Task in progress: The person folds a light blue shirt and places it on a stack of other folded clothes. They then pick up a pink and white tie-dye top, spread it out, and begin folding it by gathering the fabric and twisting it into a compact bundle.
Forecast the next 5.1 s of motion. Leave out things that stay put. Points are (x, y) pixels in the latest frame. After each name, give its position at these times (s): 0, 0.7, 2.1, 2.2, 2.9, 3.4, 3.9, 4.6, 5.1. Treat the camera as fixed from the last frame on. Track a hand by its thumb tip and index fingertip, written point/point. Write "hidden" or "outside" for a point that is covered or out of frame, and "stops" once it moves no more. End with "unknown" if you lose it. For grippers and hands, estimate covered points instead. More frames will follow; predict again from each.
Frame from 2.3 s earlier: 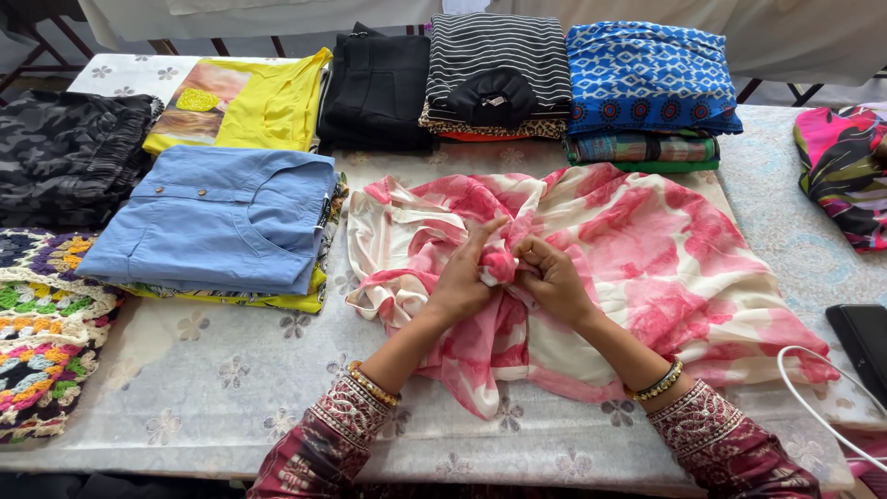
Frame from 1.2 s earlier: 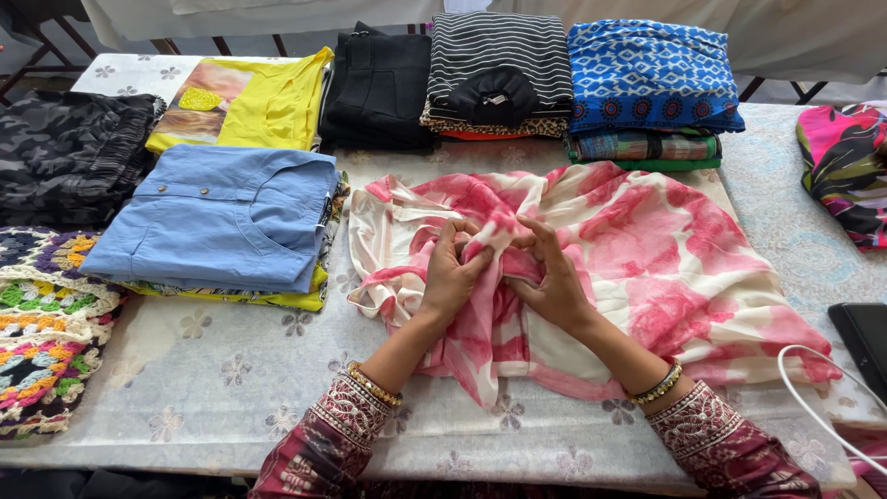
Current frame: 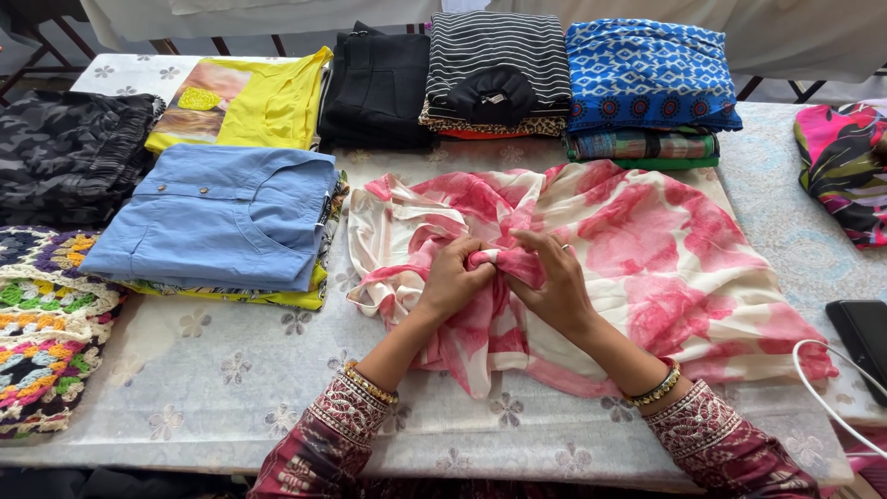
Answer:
pink and white tie-dye top: (592, 277) (594, 275) (597, 275) (597, 275) (589, 282) (586, 280) (581, 265) (576, 297) (567, 332)
left hand: (491, 267)/(490, 256) (500, 272)/(509, 279) (488, 257)/(492, 244) (491, 258)/(500, 245) (484, 253)/(492, 232) (442, 300)/(450, 252) (359, 329)/(380, 308) (298, 355)/(311, 341) (384, 262)/(390, 231)
right hand: (504, 274)/(516, 232) (505, 278)/(511, 234) (523, 271)/(527, 258) (524, 272)/(525, 256) (540, 264)/(543, 266) (621, 291)/(608, 256) (698, 341)/(693, 319) (728, 409)/(703, 377) (570, 216)/(556, 181)

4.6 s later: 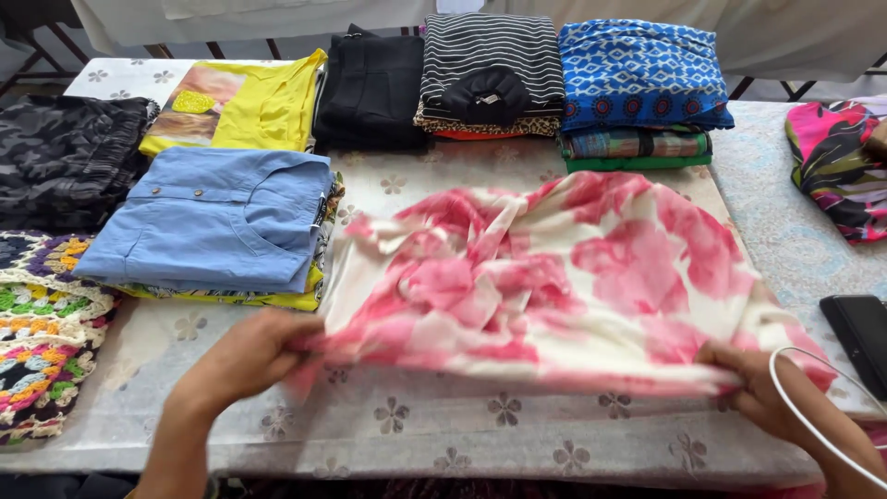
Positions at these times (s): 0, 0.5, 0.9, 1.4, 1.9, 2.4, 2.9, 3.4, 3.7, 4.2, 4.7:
pink and white tie-dye top: (575, 288) (566, 323) (571, 305) (573, 298) (555, 287) (559, 294) (550, 290) (561, 294) (555, 297) (568, 294) (567, 294)
left hand: (301, 347)/(313, 334) (384, 256)/(390, 225) (353, 197)/(353, 196) (384, 181)/(386, 177) (418, 284)/(433, 254) (358, 245)/(362, 241) (431, 259)/(439, 249) (416, 334)/(430, 307) (404, 289)/(400, 258) (383, 229)/(389, 219) (452, 219)/(456, 218)
right hand: (727, 398)/(703, 367) (569, 208)/(555, 173) (567, 180)/(573, 177) (600, 168)/(605, 160) (482, 272)/(481, 262) (573, 229)/(575, 233) (523, 256)/(517, 254) (474, 184)/(463, 178) (492, 180)/(472, 160) (493, 297)/(498, 275) (469, 320)/(446, 303)

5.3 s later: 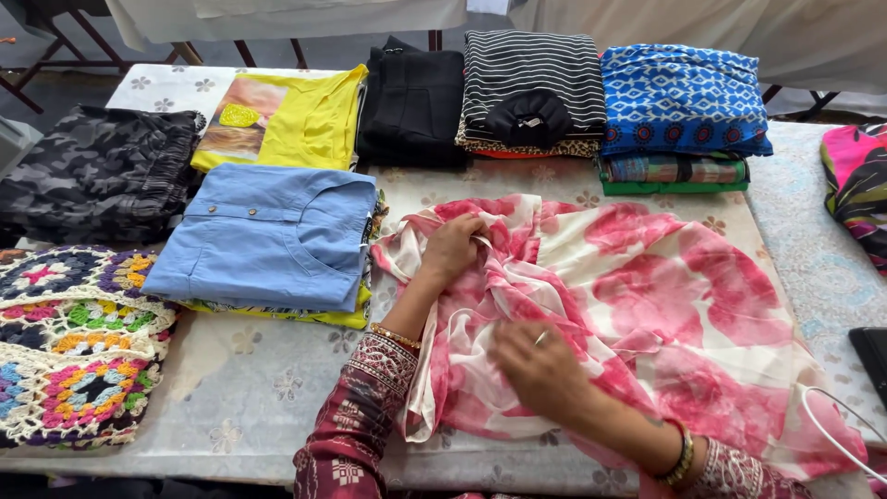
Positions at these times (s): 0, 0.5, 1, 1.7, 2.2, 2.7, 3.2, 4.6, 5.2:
pink and white tie-dye top: (603, 326) (603, 331) (591, 328) (612, 306) (606, 314) (607, 310) (616, 303) (620, 325) (619, 311)
left hand: (477, 235)/(484, 234) (475, 234)/(481, 231) (391, 252)/(407, 215) (436, 350)/(459, 308) (379, 337)/(398, 331) (406, 359)/(407, 352) (388, 357)/(390, 348) (479, 208)/(477, 184) (442, 203)/(445, 190)
right hand: (492, 372)/(490, 357) (551, 255)/(544, 237) (694, 256)/(710, 225) (588, 444)/(571, 396) (590, 432)/(583, 422) (613, 432)/(591, 400) (737, 409)/(725, 386) (604, 204)/(600, 184) (605, 210)/(605, 195)

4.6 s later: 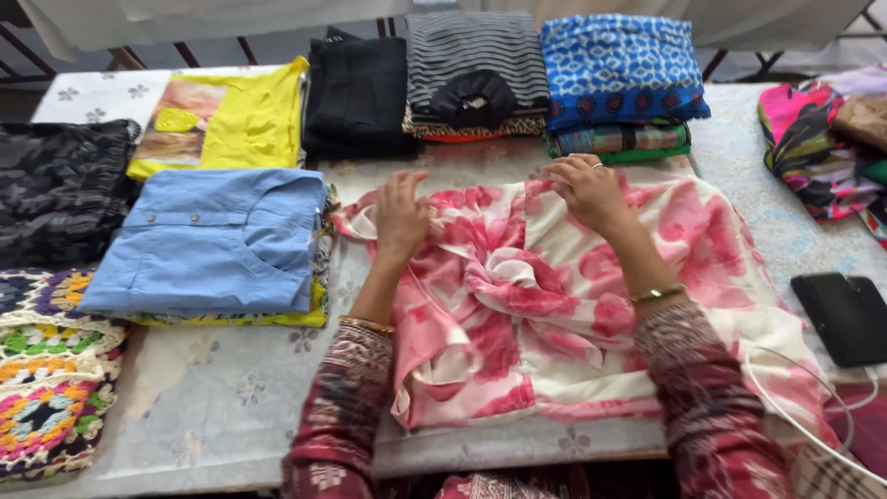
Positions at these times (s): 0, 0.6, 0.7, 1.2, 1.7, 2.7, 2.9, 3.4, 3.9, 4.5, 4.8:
left hand: (431, 202)/(427, 177) (394, 199)/(396, 186) (421, 195)/(432, 189) (515, 268)/(538, 248) (495, 225)/(498, 225) (436, 280)/(450, 271) (430, 267)/(447, 264) (471, 288)/(473, 249) (393, 287)/(424, 232) (395, 239)/(406, 235) (428, 242)/(445, 240)
right hand: (551, 188)/(546, 169) (552, 194)/(551, 179) (528, 242)/(528, 218) (526, 315)/(526, 305) (522, 272)/(538, 231) (569, 264)/(557, 254) (582, 249)/(569, 236) (463, 369)/(457, 347) (558, 272)/(560, 250) (564, 293)/(567, 284) (509, 284)/(510, 284)

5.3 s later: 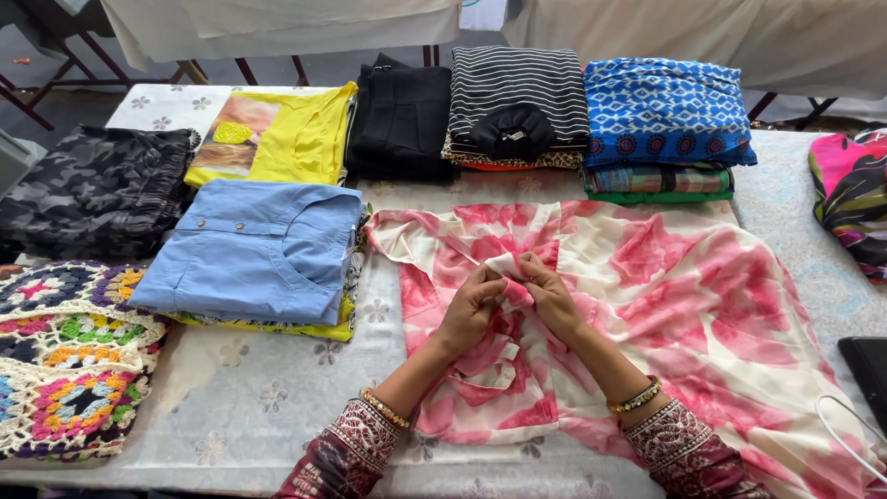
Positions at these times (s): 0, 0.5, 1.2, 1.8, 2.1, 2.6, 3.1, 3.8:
left hand: (499, 298)/(510, 288) (500, 299)/(496, 275) (499, 300)/(508, 273) (498, 293)/(504, 305) (485, 279)/(502, 285) (478, 281)/(485, 275) (442, 268)/(437, 257) (419, 432)/(436, 382)
right hand: (517, 280)/(502, 265) (502, 298)/(511, 272) (513, 298)/(505, 283) (521, 296)/(521, 295) (521, 296)/(514, 286) (512, 296)/(517, 285) (540, 303)/(549, 294) (634, 491)/(597, 408)

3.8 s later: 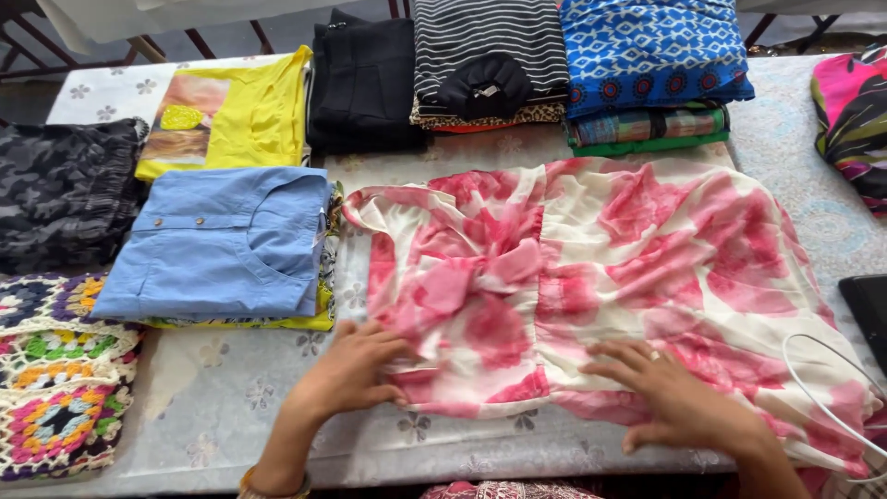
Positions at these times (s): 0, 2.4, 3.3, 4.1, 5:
pink and white tie-dye top: (596, 291) (560, 274) (545, 278) (578, 283) (589, 290)
left hand: (401, 410)/(415, 358) (373, 233)/(370, 198) (316, 234)/(324, 221) (439, 404)/(455, 377) (260, 315)/(272, 309)
right hand: (621, 447)/(583, 369) (634, 322)/(607, 271) (409, 438)/(379, 409) (738, 354)/(712, 301) outside

